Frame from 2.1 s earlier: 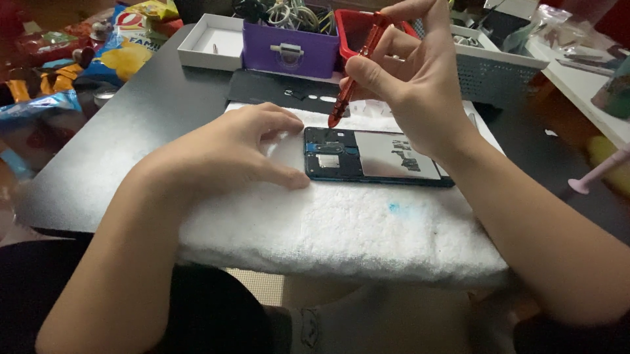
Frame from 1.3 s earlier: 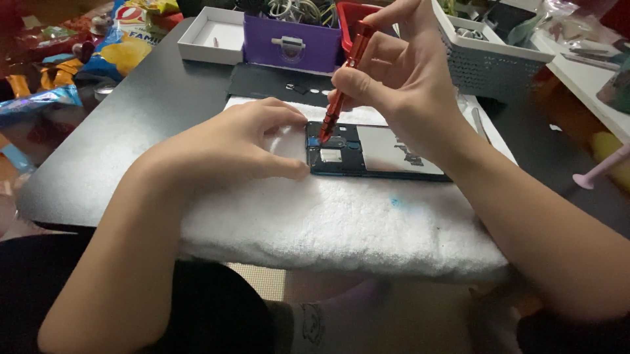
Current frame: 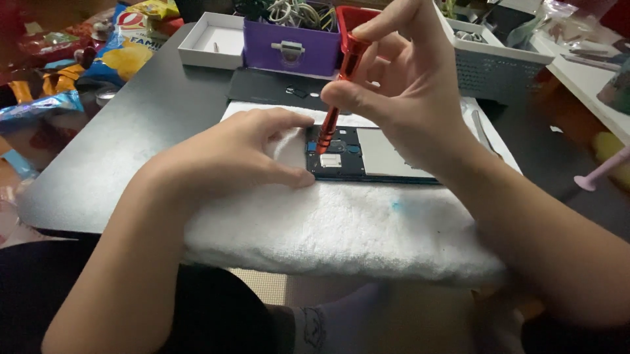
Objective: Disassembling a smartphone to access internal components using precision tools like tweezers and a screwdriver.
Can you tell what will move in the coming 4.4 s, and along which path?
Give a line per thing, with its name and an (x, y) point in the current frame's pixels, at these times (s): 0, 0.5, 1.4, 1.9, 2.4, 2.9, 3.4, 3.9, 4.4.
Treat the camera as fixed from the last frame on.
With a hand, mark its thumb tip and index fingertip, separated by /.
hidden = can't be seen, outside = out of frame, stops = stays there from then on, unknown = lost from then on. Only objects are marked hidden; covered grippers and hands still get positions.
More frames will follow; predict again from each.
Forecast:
red precision screwdriver: (340, 93) (335, 94) (319, 152) (301, 186) (317, 160) (324, 112) (319, 89) (313, 88) (317, 93)
left hand: (306, 181)/(322, 120) (303, 180)/(335, 123) (331, 221)/(320, 171) (319, 244)/(306, 203) (332, 223)/(316, 176) (318, 195)/(317, 135) (315, 186)/(321, 116) (315, 187)/(318, 135) (318, 188)/(324, 121)
right hand: (331, 92)/(365, 44) (332, 93)/(354, 41) (324, 139)/(328, 110) (297, 180)/(305, 150) (310, 152)/(330, 112) (306, 103)/(346, 55) (320, 84)/(343, 25) (309, 92)/(319, 28) (307, 93)/(332, 31)

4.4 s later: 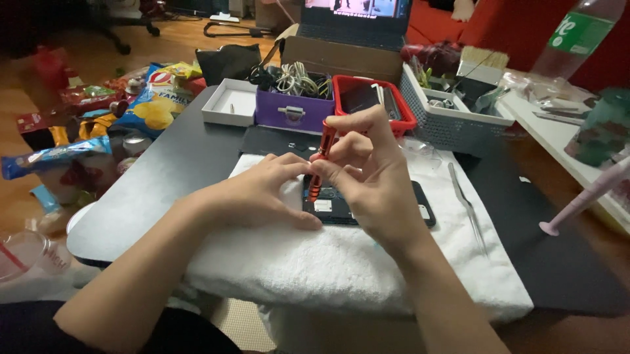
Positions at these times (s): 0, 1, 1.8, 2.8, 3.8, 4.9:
red precision screwdriver: (320, 165) (355, 165) (347, 163) (337, 165) (386, 140) (333, 140)
left hand: (319, 228)/(325, 175) (321, 226)/(322, 174) (320, 228)/(323, 174) (319, 229)/(325, 174) (321, 224)/(308, 173) (318, 227)/(307, 178)
right hand: (313, 164)/(330, 130) (349, 154)/(384, 130) (339, 154)/(374, 134) (331, 158)/(366, 135) (397, 123)/(432, 114) (330, 125)/(354, 111)

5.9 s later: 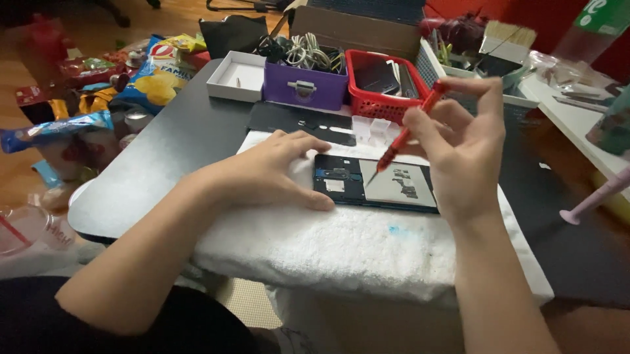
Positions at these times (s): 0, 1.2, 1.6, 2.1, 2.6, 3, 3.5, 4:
red precision screwdriver: (405, 135) (390, 145) stops
right hand: (409, 110)/(442, 88) (384, 143)/(417, 103) (376, 142)/(419, 97) (380, 144)/(413, 97) (387, 144)/(409, 99) (371, 146)/(407, 101) (393, 138)/(413, 105) (384, 144)/(410, 104)

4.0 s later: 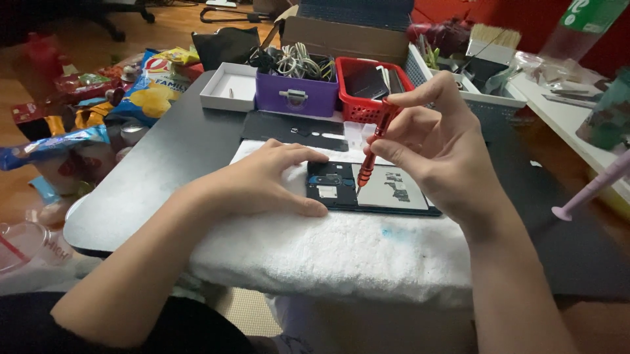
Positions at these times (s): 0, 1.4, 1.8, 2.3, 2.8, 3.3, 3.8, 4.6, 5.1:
right hand: (371, 149)/(393, 110) (367, 145)/(390, 107) (356, 140)/(388, 106) (357, 130)/(394, 106) (363, 132)/(395, 99) (364, 145)/(394, 106) (357, 142)/(395, 100) (378, 143)/(398, 107) (375, 139)/(397, 106)

